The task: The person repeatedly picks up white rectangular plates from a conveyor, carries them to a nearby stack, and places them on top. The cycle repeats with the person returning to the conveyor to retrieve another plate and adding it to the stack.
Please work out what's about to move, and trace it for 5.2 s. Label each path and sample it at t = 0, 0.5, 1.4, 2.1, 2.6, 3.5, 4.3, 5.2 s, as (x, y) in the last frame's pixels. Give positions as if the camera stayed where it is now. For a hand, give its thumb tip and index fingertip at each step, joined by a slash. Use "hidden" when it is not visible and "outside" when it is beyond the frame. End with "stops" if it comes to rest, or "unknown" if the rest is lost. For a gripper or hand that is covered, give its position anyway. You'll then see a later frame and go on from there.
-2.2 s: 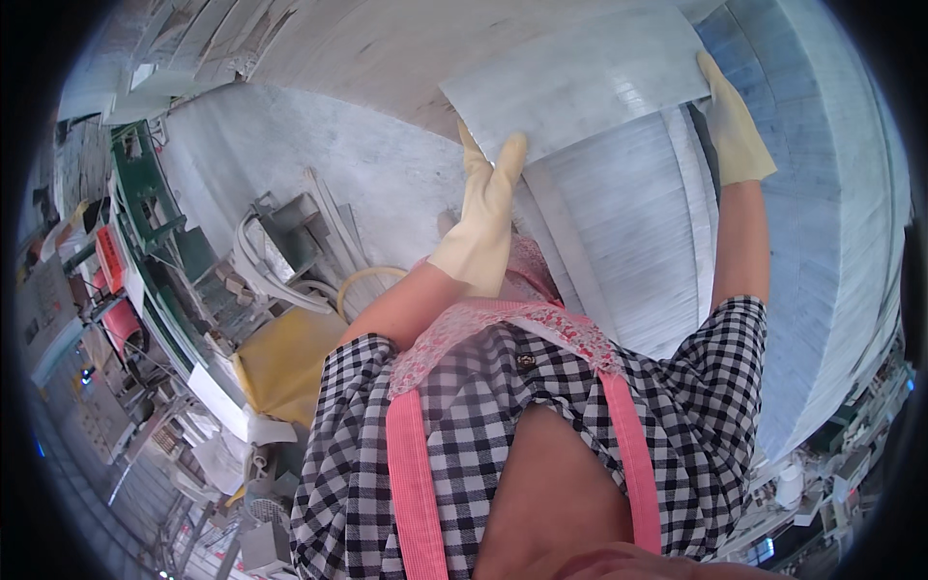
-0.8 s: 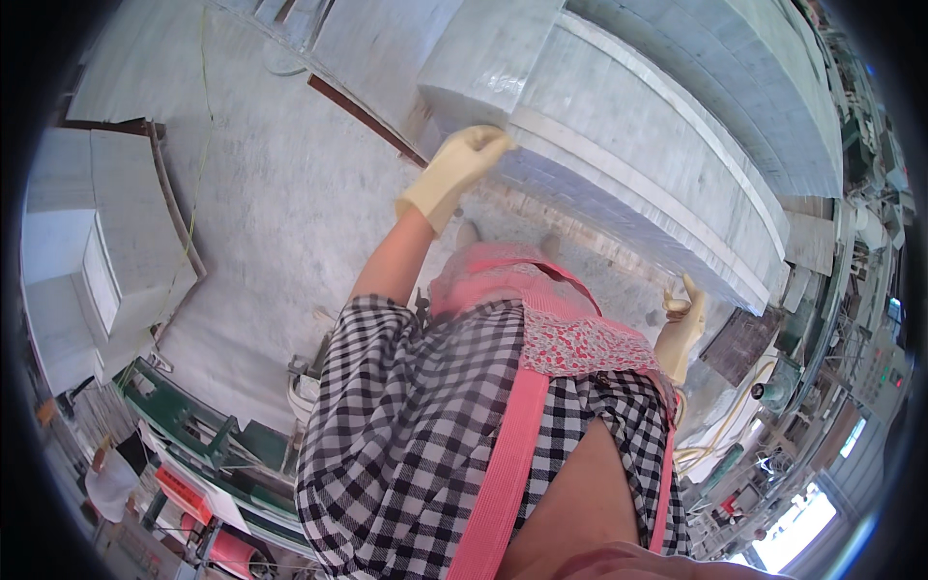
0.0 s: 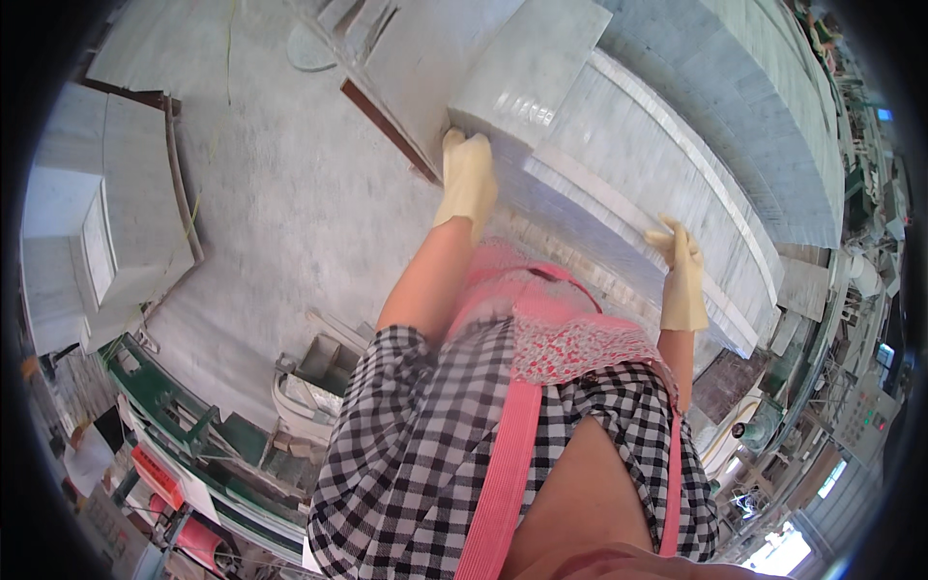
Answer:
stack of white marble plates: (531, 70) (531, 69) (547, 87) (536, 77) (552, 93) (533, 73) stops
left hand: (481, 144)/(478, 141) (469, 154)/(450, 136) (484, 145)/(471, 121) (505, 166)/(487, 147) (513, 129)/(469, 144) (464, 169)/(463, 165) (541, 145)/(507, 140) (552, 133)/(520, 139)
right hand: (680, 223)/(663, 214) (597, 7)/outside outside/(568, 3) outside (559, 2)/(566, 12) outside (604, 10)/(589, 24) (679, 103)/(667, 95)

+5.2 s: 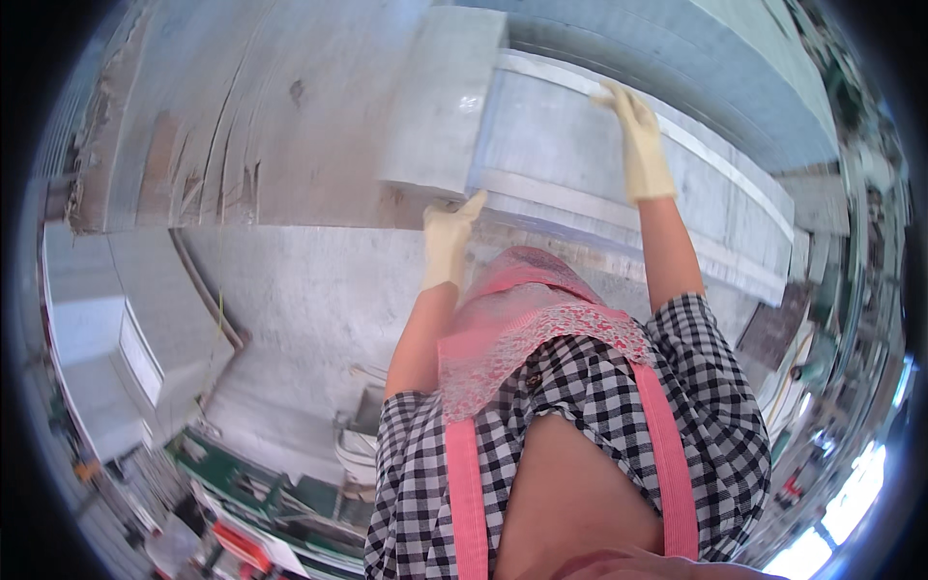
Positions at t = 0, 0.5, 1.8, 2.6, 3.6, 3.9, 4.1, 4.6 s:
left hand: (481, 193)/(456, 201) (417, 244)/(411, 250) (539, 32)/(526, 3) (445, 56)/(436, 37) (586, 106)/(577, 117) (590, 77)/(583, 88) (585, 74)/(573, 81) (585, 82)/(575, 91)
right hand: (619, 102)/(605, 91) (610, 372)/(615, 370) (630, 316)/(619, 316) (680, 219)/(674, 221) (718, 190)/(707, 189) (726, 152)/(718, 154) (724, 140)/(719, 143) (717, 97)/(711, 103)

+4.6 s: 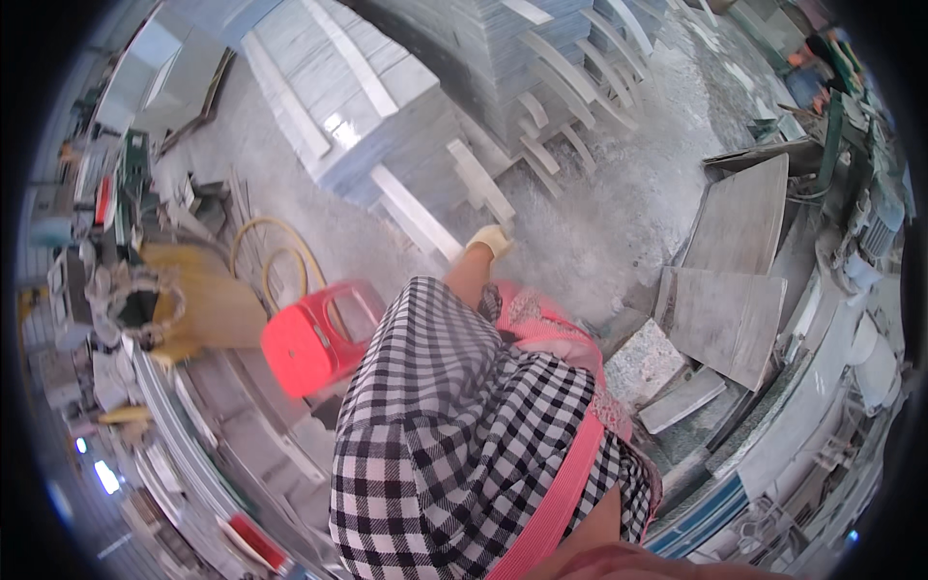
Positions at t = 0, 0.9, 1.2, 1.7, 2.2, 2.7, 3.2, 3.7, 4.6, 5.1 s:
left hand: (515, 243)/(506, 241) (601, 256)/(593, 251) (578, 254)/(567, 250) (536, 251)/(526, 252) (531, 254)/(522, 251) (535, 255)/(526, 254) (528, 255)/(519, 250) (538, 221)/(531, 221) (578, 231)/(573, 226) (571, 231)/(566, 222)
right hand: (623, 406)/(617, 403) (650, 420)/(642, 415) (650, 413)/(652, 407) (658, 394)/(654, 393) (654, 393)/(646, 392) (647, 397)/(640, 396) (630, 408)/(637, 405) (625, 404)/(622, 401) (562, 422)/(562, 420) (575, 417)/(582, 417)

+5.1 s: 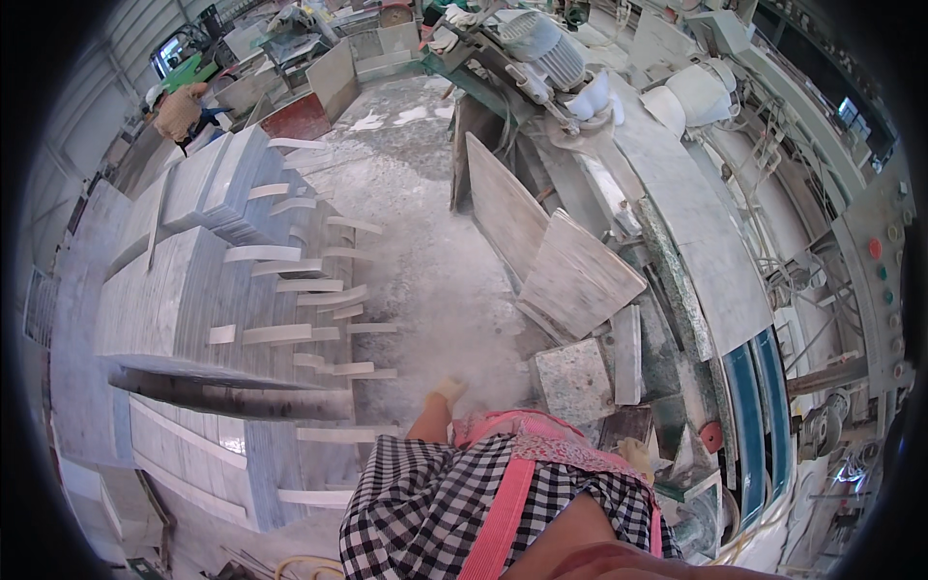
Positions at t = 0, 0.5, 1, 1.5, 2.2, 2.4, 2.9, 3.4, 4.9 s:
left hand: (470, 383)/(462, 379) (433, 374)/(426, 375) (424, 385)/(419, 387) (436, 355)/(431, 359) (483, 314)/(476, 318) (503, 303)/(497, 306) (493, 272)/(483, 277) (498, 273)/(491, 275) (716, 313)/(721, 310)
right hand: (618, 450)/(621, 443) (593, 439)/(588, 442) (590, 432)/(583, 436) (599, 428)/(593, 432) (613, 442)/(607, 445) (626, 427)/(622, 432) (631, 329)/(629, 335) (608, 401)/(609, 404) (576, 517)/(575, 518)

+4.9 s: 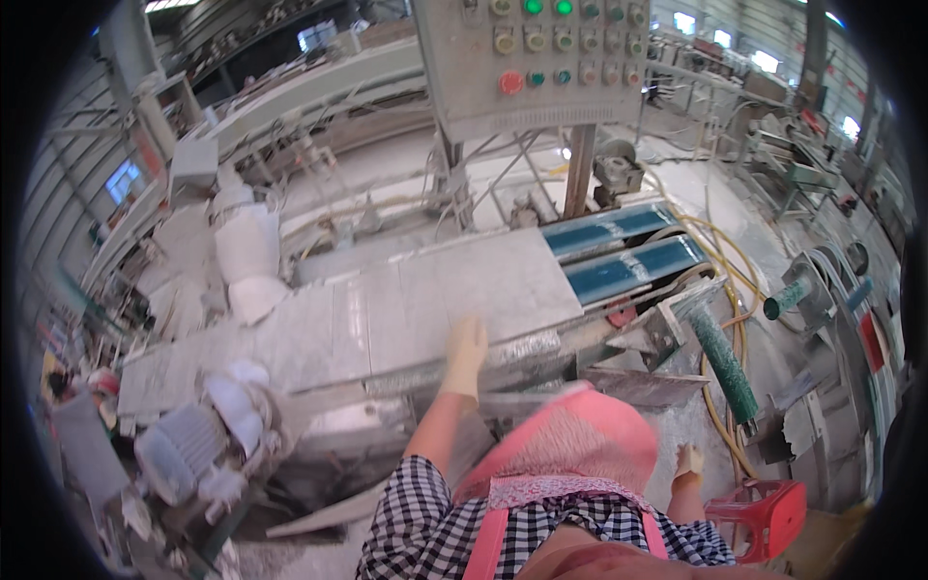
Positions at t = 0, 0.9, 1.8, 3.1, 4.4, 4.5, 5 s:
bunch of white marble plates: (534, 278) (534, 278) (534, 278) (540, 265) (551, 271) (552, 256) (518, 263)
left hand: (481, 328)/(476, 317) (492, 337)/(486, 316) (492, 341)/(489, 322) (482, 342)/(481, 324) (540, 271)/(522, 255) (517, 257)/(504, 253) (507, 251)/(514, 260)
right hand: (683, 445)/(682, 443) outside (521, 151)/(512, 133) (541, 269)/(541, 252) (563, 279)/(558, 276) (564, 280)/(561, 280) (532, 278)/(535, 272)

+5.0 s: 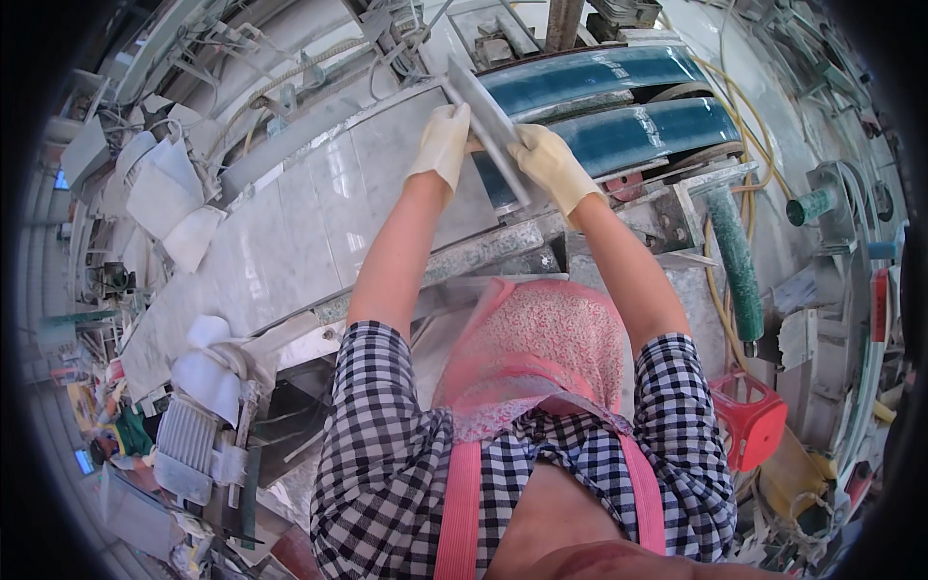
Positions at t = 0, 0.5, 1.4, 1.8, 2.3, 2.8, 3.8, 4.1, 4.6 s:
bunch of white marble plates: (486, 119) (486, 123) (448, 120) (454, 117) (459, 117) (462, 114) (471, 104) (490, 123) (472, 154)
left hand: (467, 107)/(479, 115) (479, 143)/(432, 117) (440, 139)/(414, 127) (436, 146)/(405, 136) (436, 118)/(444, 115) (399, 171)/(357, 157) (424, 80)/(421, 62) (447, 89)/(454, 81) (412, 177)/(388, 129)
right hand: (506, 144)/(511, 131) (511, 164)/(515, 145) (476, 156)/(490, 139) (483, 151)/(496, 133) (472, 146)/(501, 128) (491, 143)/(506, 122) (499, 152)/(517, 107) (510, 152)/(518, 113) (538, 144)/(528, 81)

